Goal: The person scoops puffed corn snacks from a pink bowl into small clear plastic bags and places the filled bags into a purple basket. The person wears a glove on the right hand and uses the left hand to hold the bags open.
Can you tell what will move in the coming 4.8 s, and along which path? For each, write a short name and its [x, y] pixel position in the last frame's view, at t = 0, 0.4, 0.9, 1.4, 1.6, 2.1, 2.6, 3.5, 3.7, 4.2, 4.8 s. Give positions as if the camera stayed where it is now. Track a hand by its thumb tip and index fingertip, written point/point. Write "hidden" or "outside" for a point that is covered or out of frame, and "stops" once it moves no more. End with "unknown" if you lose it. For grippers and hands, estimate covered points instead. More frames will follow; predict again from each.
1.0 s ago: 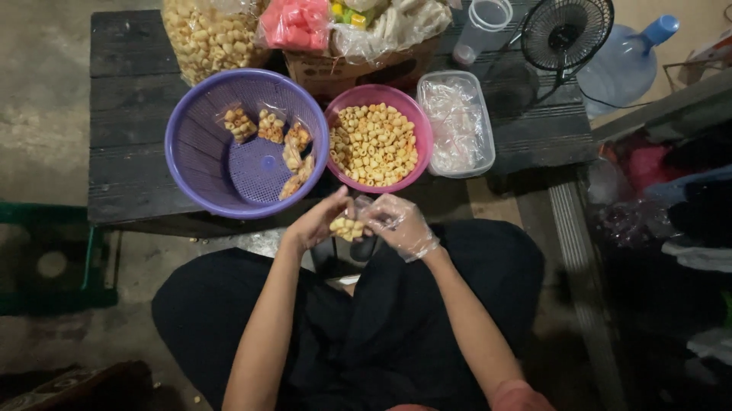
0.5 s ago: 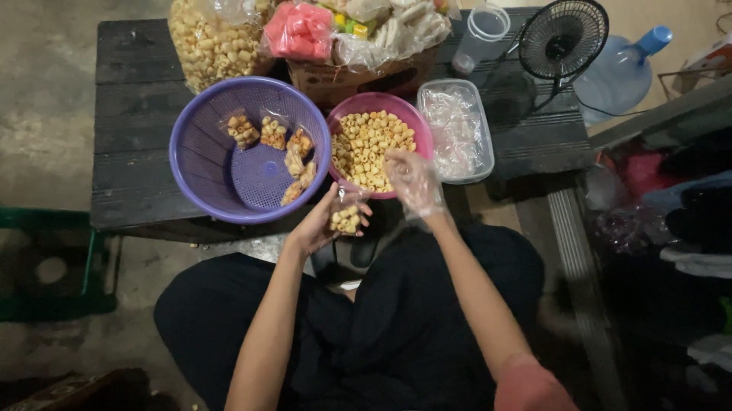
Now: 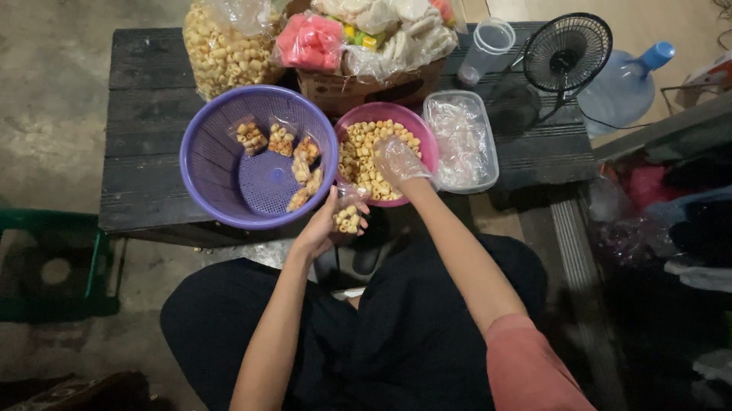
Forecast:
small clear plastic bag of puffed corn: [349, 216] [351, 211] [349, 210] [362, 217] [366, 222] [365, 221] [368, 214] [370, 215] [366, 213] [364, 213] [364, 220]
pinch of puffed corn snacks: hidden hidden hidden [389, 198] [390, 204] [381, 213] hidden hidden hidden hidden hidden
left hand: [333, 184]/[367, 197] [338, 184]/[366, 194] [341, 186]/[361, 189] [363, 202]/[377, 203] [367, 208]/[382, 209] [367, 208]/[380, 201] [376, 212]/[378, 195] [375, 227]/[374, 206] [376, 225]/[373, 207] [379, 223]/[376, 213] [378, 232]/[376, 225]
right hand: [385, 160]/[383, 152] [372, 165]/[375, 145] [377, 159]/[377, 156] [386, 199]/[386, 194] [382, 208]/[381, 194] [383, 208]/[375, 199] [391, 204]/[387, 182] [384, 207]/[388, 205] [380, 210]/[384, 205] [375, 216]/[376, 207] [375, 222]/[375, 213]

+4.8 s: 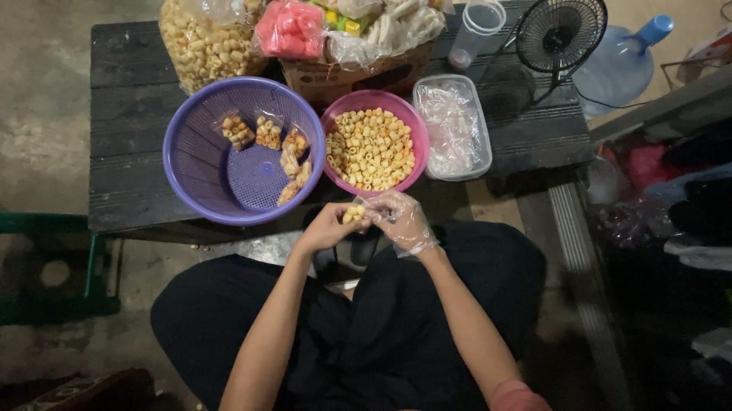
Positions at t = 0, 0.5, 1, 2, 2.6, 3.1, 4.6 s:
small clear plastic bag of puffed corn: [355, 215] [355, 223] [338, 208] [334, 203] stops
left hand: [370, 225]/[368, 219] [361, 200]/[366, 201] [323, 179]/[353, 190] [316, 182]/[347, 184] [316, 179]/[349, 183] [316, 178]/[349, 185] [326, 180]/[350, 181]
right hand: [366, 216]/[366, 207] [362, 210]/[364, 199] [370, 163]/[374, 163] [355, 154]/[351, 139] [384, 147]/[383, 141] [379, 184]/[386, 182] [389, 172]/[369, 155]

